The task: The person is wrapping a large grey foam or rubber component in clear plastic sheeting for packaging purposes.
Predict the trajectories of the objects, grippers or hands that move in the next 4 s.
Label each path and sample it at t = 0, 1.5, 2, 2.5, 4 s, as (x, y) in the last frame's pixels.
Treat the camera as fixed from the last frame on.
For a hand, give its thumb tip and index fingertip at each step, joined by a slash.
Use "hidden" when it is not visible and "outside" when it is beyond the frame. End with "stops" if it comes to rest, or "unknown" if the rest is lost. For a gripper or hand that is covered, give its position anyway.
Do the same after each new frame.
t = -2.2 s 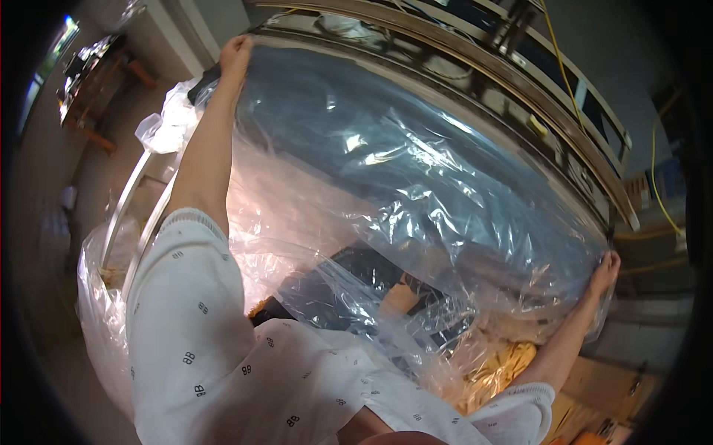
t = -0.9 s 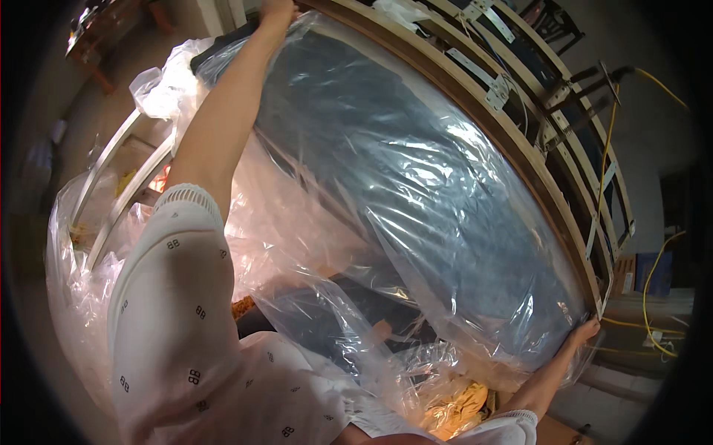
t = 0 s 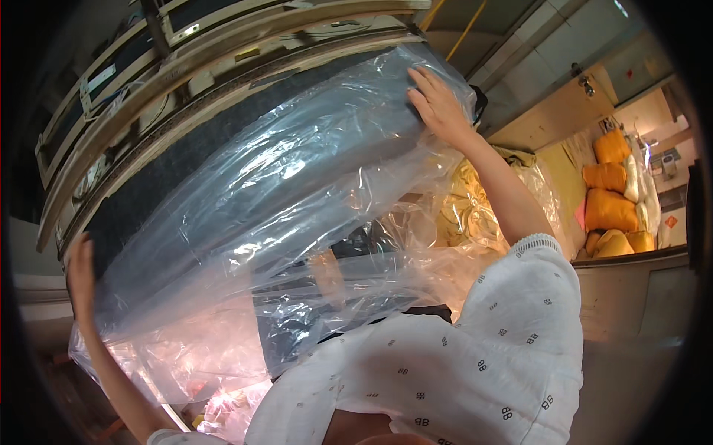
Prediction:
clear plastic sheeting: (284, 217) (234, 235) (248, 210) (246, 205) (268, 230)
left hand: (85, 248)/(81, 236) (61, 304)/(65, 302) (69, 231)/(69, 231) (70, 233)/(71, 242) (189, 124)/(180, 125)
right hand: (415, 95)/(416, 73) (396, 12)/(392, 12) (365, 33)/(368, 31) (368, 28)/(382, 27) (405, 102)/(391, 76)

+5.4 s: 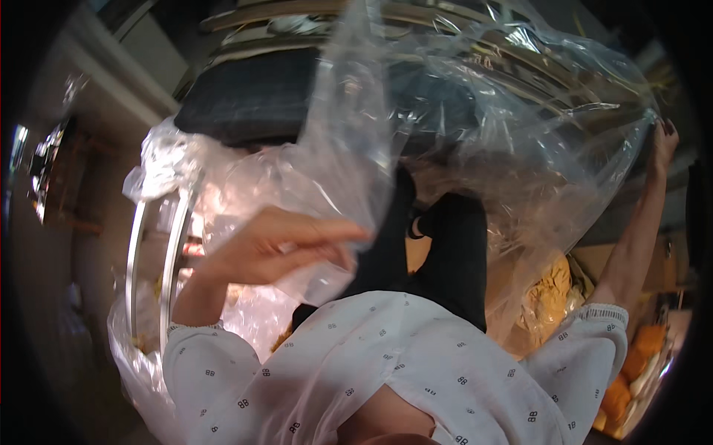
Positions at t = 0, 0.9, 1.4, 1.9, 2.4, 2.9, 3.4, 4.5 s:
clear plastic sheeting: (435, 145) (512, 194) (511, 192) (463, 166) (398, 210) (468, 247) (474, 192) (421, 161)
left hand: (320, 254)/(352, 223) (536, 141)/(548, 127) (520, 155)/(532, 143) (59, 139)/(65, 94) (112, 96)/(108, 98) (191, 74)/(188, 80) (164, 111)/(156, 115) (144, 114)/(140, 108)
right hand: (645, 100)/(648, 100) (534, 191)/(528, 166) (538, 191)/(529, 161) (554, 126)/(551, 115) (515, 308)/(513, 308) (615, 310)/(616, 313) (573, 164)/(578, 149) (568, 137)/(560, 143)

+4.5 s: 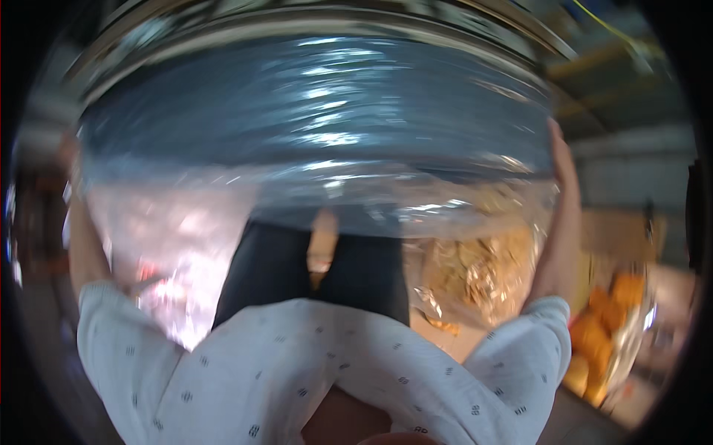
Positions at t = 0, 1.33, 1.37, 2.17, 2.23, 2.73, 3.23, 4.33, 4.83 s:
clear plastic sheeting: (323, 156) (183, 188) (234, 160) (268, 145) (271, 149) (300, 231) (308, 282) (276, 194) (275, 212)
left hand: (76, 135)/(72, 130) (98, 108)/(96, 109) (98, 106)/(96, 106) (111, 90)/(111, 91) (112, 89)/(111, 91) (126, 82)/(125, 85) (135, 80)/(133, 80) (95, 137)/(93, 137) (94, 132)/(91, 130)
right hand: (551, 121)/(539, 125) (259, 170)/(271, 103) (248, 210)/(259, 147) (324, 275)/(315, 243) (298, 281)/(291, 259) (552, 358)/(561, 328) (626, 351)/(636, 352) (498, 193)/(513, 180) (466, 209)/(473, 195)

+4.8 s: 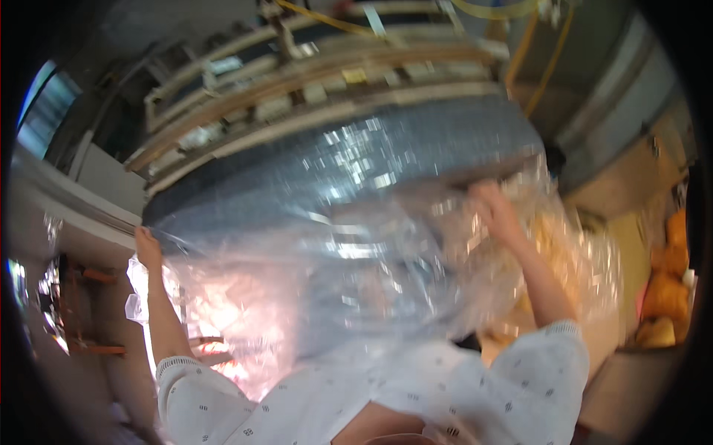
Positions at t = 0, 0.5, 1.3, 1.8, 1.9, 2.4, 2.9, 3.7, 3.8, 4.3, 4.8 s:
clear plastic sheeting: (329, 267) (364, 282) (352, 236) (353, 253) (351, 242) (311, 239) (317, 227) (324, 218) (310, 228) (280, 239) (276, 265)
left hand: (136, 241)/(133, 240) (131, 236)/(127, 237) (114, 266)/(114, 264) (126, 323)/(126, 318) (122, 306)/(122, 302) (150, 196)/(150, 196) (153, 181)/(152, 182) (135, 198)/(136, 200) (142, 191)/(144, 198) (132, 211)/(140, 213) (130, 234)/(134, 230)
right hand: (470, 204)/(471, 192) (485, 221)/(484, 207) (445, 103)/(448, 99) (437, 103)/(436, 96) (448, 84)/(447, 81) (493, 83)/(493, 81) (481, 74)/(484, 73) (492, 74)/(486, 80) (493, 70)/(493, 77) (503, 92)/(503, 94) (503, 101)/(504, 99)

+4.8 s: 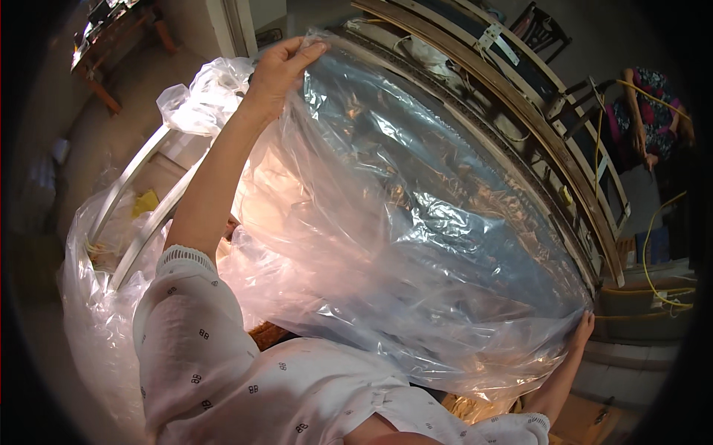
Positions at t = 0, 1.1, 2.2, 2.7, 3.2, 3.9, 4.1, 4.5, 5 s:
clear plastic sheeting: (384, 234) (475, 336) (500, 354) (465, 302) (369, 233) (454, 271) (419, 253) (506, 377) (443, 304)
left hand: (323, 48)/(327, 50) (532, 270)/(529, 263) (452, 95)/(448, 88) (493, 96)/(486, 91) (303, 35)/(301, 36) (356, 48)/(357, 53) (356, 47)/(355, 50) (457, 138)/(457, 134) (267, 58)/(264, 57)
right hand: (587, 313)/(586, 311) (544, 337)/(545, 333) (598, 425)/(598, 423) (576, 314)/(585, 306) (551, 302)/(539, 303) (533, 342)/(549, 344) (465, 316)/(475, 307) unknown

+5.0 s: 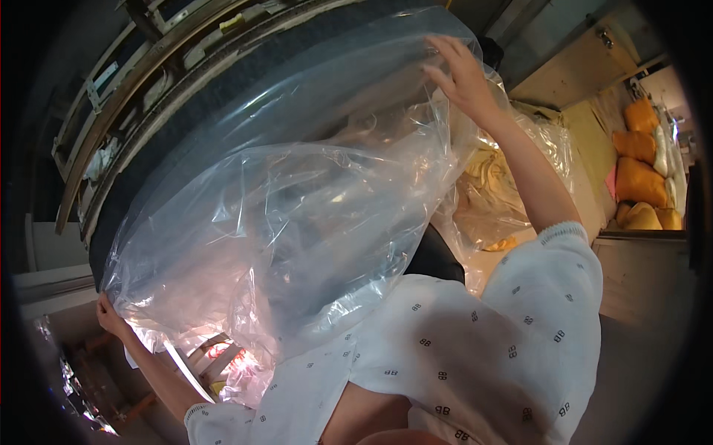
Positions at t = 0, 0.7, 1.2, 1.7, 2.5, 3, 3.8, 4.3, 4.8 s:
clear plastic sheeting: (295, 211) (292, 200) (290, 202) (253, 197) (268, 170) (267, 162) (298, 177) (320, 182) (336, 234)
left hand: (102, 296)/(104, 296) (107, 297)/(108, 296) (104, 337)/(103, 331) (71, 284)/(72, 280) (87, 220)/(87, 224) (86, 249)/(90, 251) (128, 129)/(119, 111) (210, 138)/(210, 141) (102, 342)/(102, 337)
right hand: (429, 73)/(432, 42) (397, 22)/(396, 30) (376, 26)/(379, 23) outside outside outside (386, 28)/(398, 35) (426, 92)/(429, 89) (440, 143)/(436, 136)

